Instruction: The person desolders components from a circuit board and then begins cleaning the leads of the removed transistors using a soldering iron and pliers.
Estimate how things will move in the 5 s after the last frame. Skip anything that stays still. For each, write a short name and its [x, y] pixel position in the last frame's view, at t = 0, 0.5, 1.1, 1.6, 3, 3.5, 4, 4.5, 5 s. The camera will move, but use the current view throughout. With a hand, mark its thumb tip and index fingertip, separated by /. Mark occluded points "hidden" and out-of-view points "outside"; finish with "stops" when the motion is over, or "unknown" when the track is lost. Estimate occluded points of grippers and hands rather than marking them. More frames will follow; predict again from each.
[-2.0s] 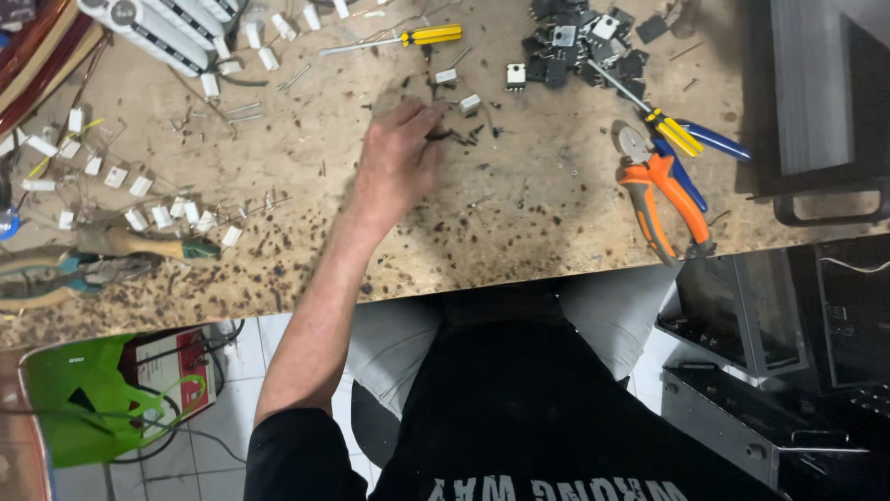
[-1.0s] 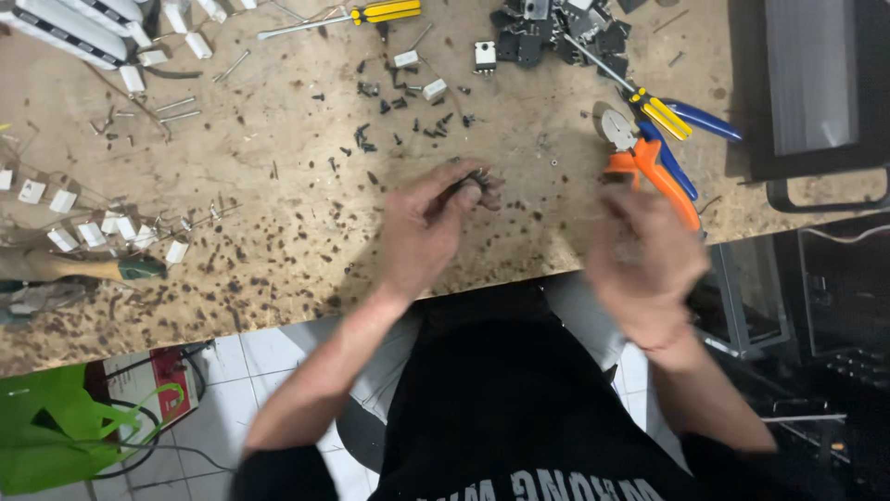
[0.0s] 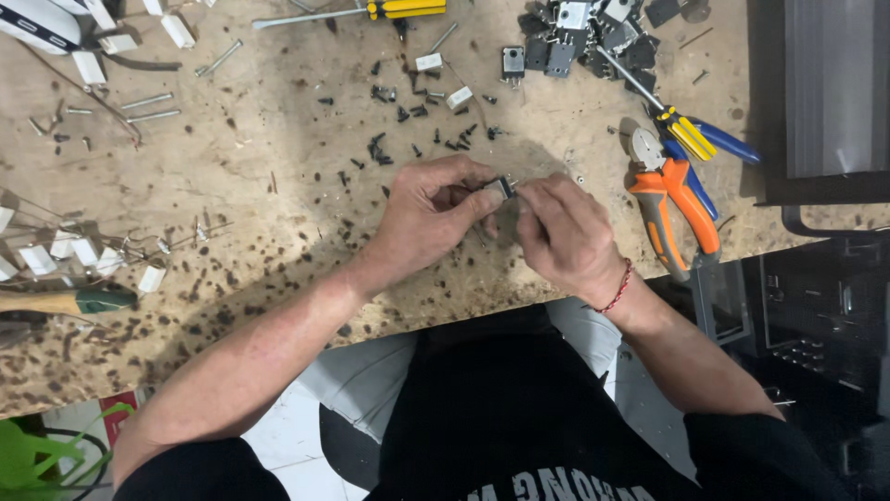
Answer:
black power transistor with metal back: [498, 189] [497, 202] [496, 192] [483, 187] [504, 193] [504, 193] [518, 188] [526, 208] [483, 205]
teal and tan combination pliers: [11, 331] [11, 331] hidden hidden hidden [584, 294] [820, 282] [699, 348] [555, 380]
right hand: [521, 200]/[516, 192] [523, 205]/[516, 214] [546, 211]/[549, 191] [541, 198]/[539, 180] [577, 195]/[571, 182] [535, 331]/[542, 305] [668, 308]/[662, 281] [659, 336]/[610, 358] [581, 362]/[543, 382]

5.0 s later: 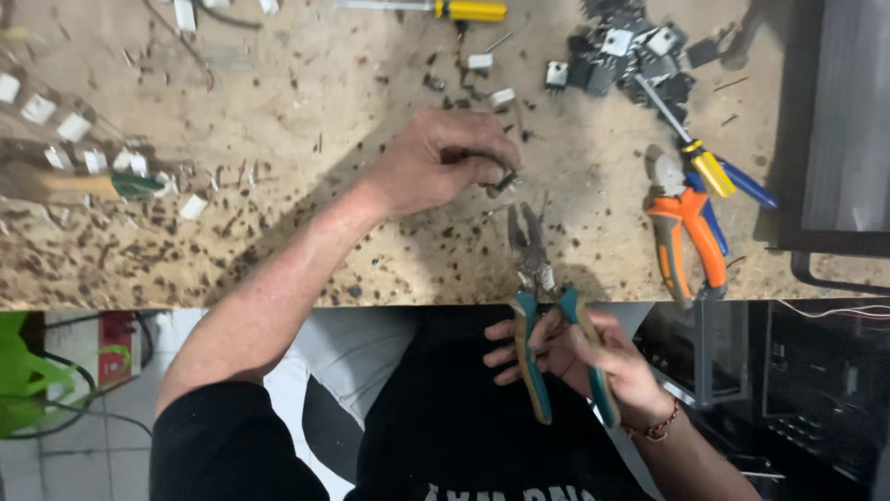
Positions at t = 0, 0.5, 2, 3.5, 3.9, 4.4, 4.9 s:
black power transistor with metal back: [505, 181] [493, 185] [484, 191] [470, 218] [471, 222] [474, 213] [481, 200]
teal and tan combination pliers: [545, 305] [522, 295] [509, 295] [525, 313] [528, 313] [526, 309] [522, 306]
left hand: [502, 167]/[518, 167] [495, 179]/[507, 179] [489, 186]/[502, 185] [460, 208]/[485, 222] [459, 214]/[491, 226] [458, 207]/[491, 217] [467, 196]/[498, 198]
right hand: [571, 335]/[532, 352] [550, 327]/[517, 341] [535, 330]/[509, 346] [565, 367]/[529, 367] [579, 381]/[539, 367] [560, 379]/[520, 357] [558, 379]/[537, 355]

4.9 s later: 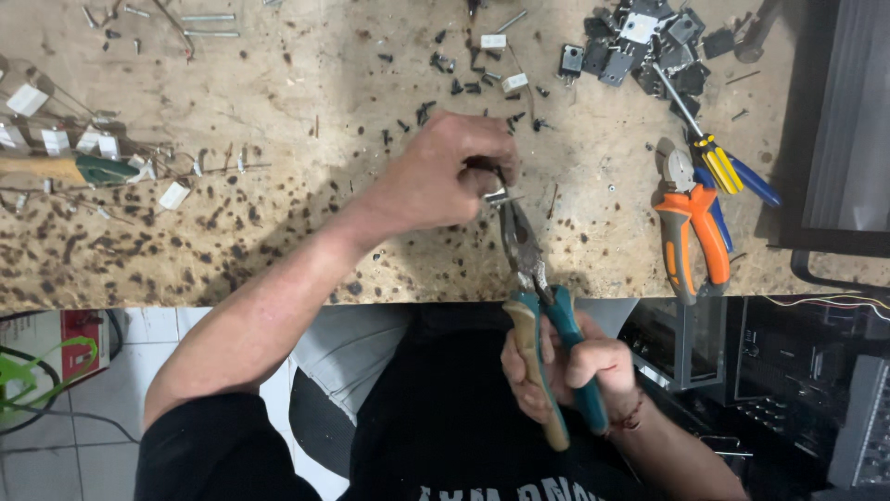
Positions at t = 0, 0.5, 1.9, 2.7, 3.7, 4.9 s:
black power transistor with metal back: [495, 193] [503, 184] [512, 194] [450, 221] [539, 290] [476, 248]
teal and tan combination pliers: [538, 306] [559, 305] [558, 308] [599, 218] [622, 182] [619, 164]
left hand: [478, 188]/[513, 190] [503, 176]/[515, 180] [515, 189]/[525, 188] [454, 242]/[440, 209] [542, 312]/[539, 290] [476, 265]/[463, 247]
right hand: [574, 381]/[551, 356] [589, 384]/[547, 348] [597, 385]/[575, 370] [572, 251]/[623, 234] [560, 274]/[550, 265] [618, 214]/[624, 207]

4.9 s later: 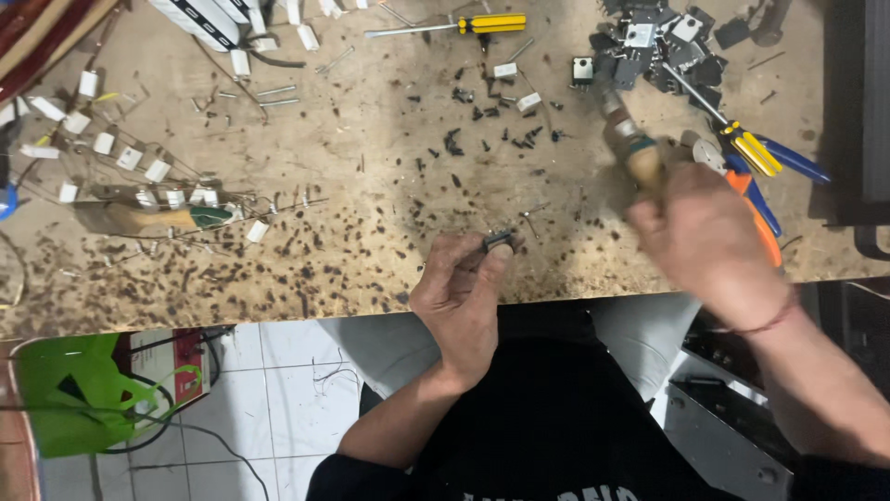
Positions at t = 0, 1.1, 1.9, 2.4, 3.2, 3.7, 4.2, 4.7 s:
black power transistor with metal back: [498, 242] [477, 228] [494, 235] [480, 233] [492, 228] [488, 229] [487, 229] [473, 216]
teal and tan combination pliers: [638, 157] [559, 316] [552, 329] [546, 324] [558, 324] [575, 315] [556, 318] [634, 262]
left hand: [500, 257]/[486, 242] [487, 231]/[480, 223] [499, 230]/[491, 231] [479, 233]/[481, 234] [502, 231]/[502, 220] [491, 236]/[486, 223] [499, 237]/[490, 218] [472, 232]/[460, 209]
right hand: [644, 205]/[653, 198] [600, 347]/[579, 391] [567, 398]/[570, 398] [595, 411]/[547, 392] [578, 409]/[581, 393] [619, 394]/[578, 384] [613, 416]/[563, 394] [626, 299]/[641, 312]

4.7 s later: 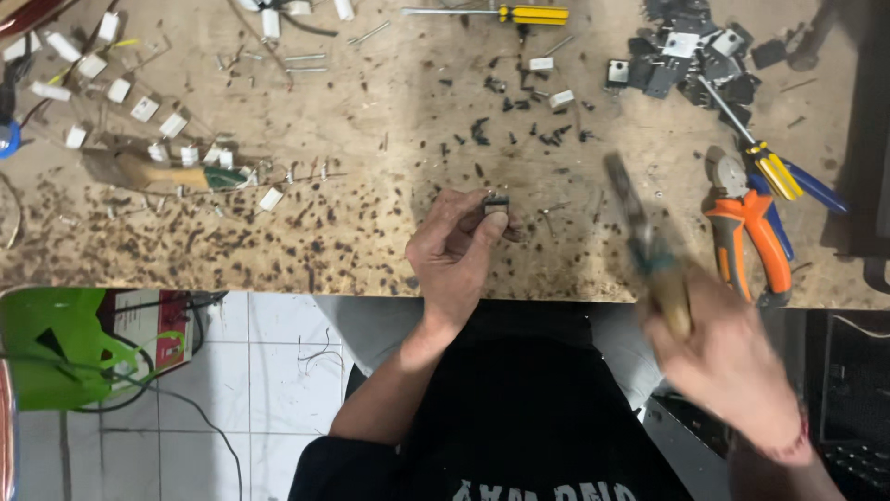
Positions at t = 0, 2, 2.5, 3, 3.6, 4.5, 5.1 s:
black power transistor with metal back: [496, 206] [509, 175] [509, 175] [509, 175] [509, 175] [470, 200] [438, 230]
teal and tan combination pliers: [656, 267] [658, 200] stops
orange-handled soldering iron: hidden hidden hidden [3, 354] [579, 274] [576, 298] [548, 313]
right hand: [640, 304]/[653, 319] [544, 166]/[545, 160] [539, 161]/[534, 158] [495, 240]/[477, 224] [547, 327]/[530, 312] [585, 327]/[568, 343] [562, 348]/[564, 311]

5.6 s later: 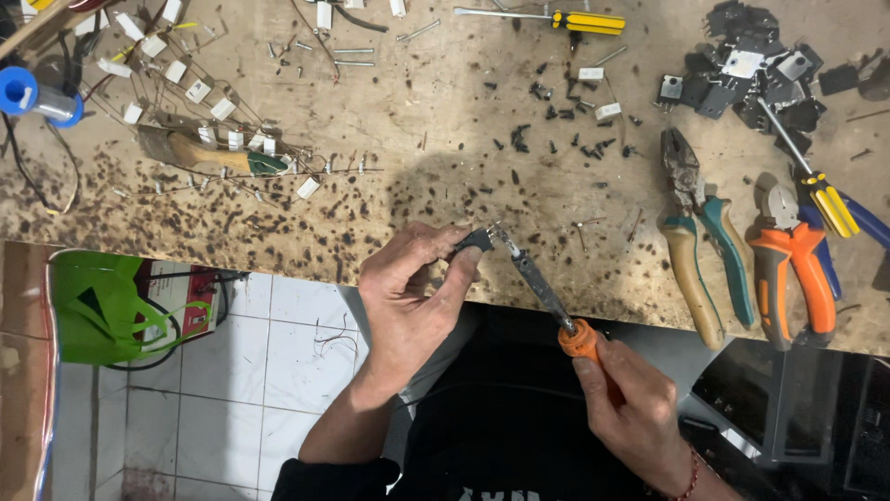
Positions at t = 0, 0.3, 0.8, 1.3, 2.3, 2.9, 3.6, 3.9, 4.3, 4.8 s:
orange-handled soldering iron: [572, 330] [569, 331] [574, 328] [571, 331] [564, 346] [565, 348] [565, 340] stops
left hand: [476, 249]/[466, 229] [473, 250]/[465, 231] [476, 251]/[469, 229] [474, 248]/[466, 228] [475, 237]/[473, 219] [483, 240]/[484, 223] [483, 235]/[475, 224] [477, 241]/[479, 232] [463, 245]/[473, 246] [476, 241]/[473, 256]
right hand: [582, 363]/[585, 341] [575, 360]/[584, 345] [580, 362]/[591, 343] [577, 363]/[591, 342] [591, 374]/[558, 384] [587, 384]/[557, 379] [579, 369]/[580, 406] [575, 365]/[575, 389] [573, 374]/[573, 359] [569, 371]/[578, 352]

